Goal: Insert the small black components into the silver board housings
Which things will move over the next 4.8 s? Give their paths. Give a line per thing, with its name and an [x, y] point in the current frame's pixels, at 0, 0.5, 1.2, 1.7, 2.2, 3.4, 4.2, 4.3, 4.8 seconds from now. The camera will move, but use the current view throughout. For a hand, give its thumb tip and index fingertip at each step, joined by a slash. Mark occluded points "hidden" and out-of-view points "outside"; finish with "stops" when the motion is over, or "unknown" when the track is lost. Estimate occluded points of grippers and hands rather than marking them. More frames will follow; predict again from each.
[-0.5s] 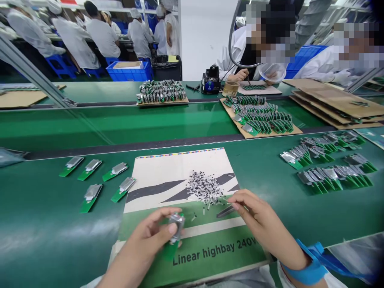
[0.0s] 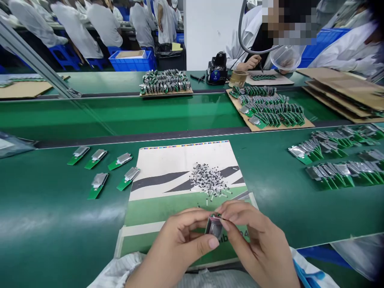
green circuit board with silver housing: [214, 229] [212, 229] [211, 227] [211, 227] [210, 226] [210, 230] [211, 227] [211, 225] [209, 218]
left hand: [223, 240]/[222, 219] [224, 246]/[219, 223] [222, 246]/[220, 227] [223, 244]/[221, 229] [222, 244]/[221, 228] [217, 238]/[222, 233] [210, 231]/[219, 230] [210, 231]/[218, 230] [207, 223]/[218, 215]
right hand: [229, 222]/[228, 226] [228, 232]/[224, 233] [230, 224]/[231, 234] [225, 220]/[234, 228] [224, 223]/[229, 228] [224, 228]/[232, 220] [223, 233]/[236, 221] [222, 232]/[233, 218] [211, 220]/[209, 216]

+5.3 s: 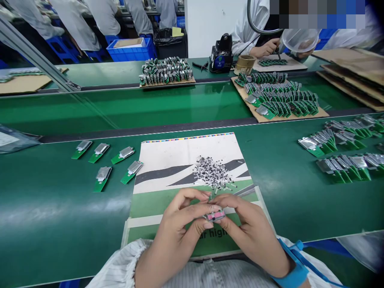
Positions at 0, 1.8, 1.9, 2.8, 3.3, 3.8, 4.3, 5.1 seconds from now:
green circuit board with silver housing: [214, 215] [321, 169] stops
green circuit board with silver housing: [133, 170] hidden [163, 208] [208, 224] [217, 220] [221, 224] [220, 221] [218, 228]
right hand: [217, 214]/[212, 211] [241, 160]/[240, 161] [238, 160]/[238, 163] [240, 186]/[236, 185] [240, 201]/[237, 203] [242, 210]/[238, 213] [233, 179]/[231, 180] [239, 177]/[234, 179]

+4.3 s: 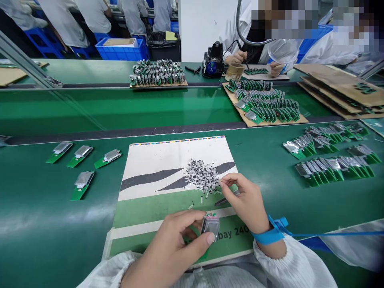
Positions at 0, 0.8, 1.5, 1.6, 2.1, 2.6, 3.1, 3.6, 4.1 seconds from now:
small black component: hidden hidden hidden hidden hidden [218, 180] [209, 216] stops
left hand: [214, 232]/[213, 233] [211, 238]/[211, 243] [212, 236]/[208, 243] [211, 237]/[210, 243] [211, 238]/[208, 243] [211, 237]/[211, 243] [213, 240]/[213, 230] [214, 241]/[212, 235] [214, 242]/[213, 231]
right hand: [224, 183]/[221, 184] [229, 181]/[225, 183] [228, 180]/[224, 182] [229, 180]/[224, 183] [223, 184]/[217, 188] [223, 181]/[219, 184] [224, 223]/[224, 224] [220, 226]/[216, 231] [219, 223]/[218, 226]

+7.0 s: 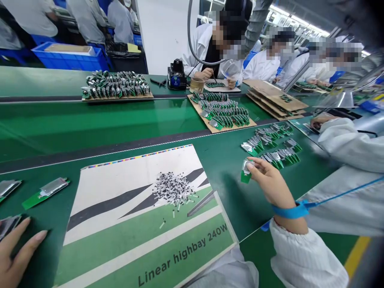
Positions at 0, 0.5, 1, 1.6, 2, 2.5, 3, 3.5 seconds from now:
green circuit board with silver housing: [247, 170] [254, 166] [252, 172] stops
green circuit board with silver housing: hidden hidden [112, 255] [154, 256] [154, 257] [165, 255] [164, 263] [158, 264]
small black component: hidden hidden hidden hidden [201, 201] [198, 221] [177, 244] [176, 244]
right hand: [248, 161]/[245, 159] [250, 164]/[252, 161] [198, 196]/[199, 202] [201, 198]/[198, 198] [206, 196]/[204, 203] [202, 224]/[197, 228] [193, 248]/[179, 259] [192, 250]/[183, 259]

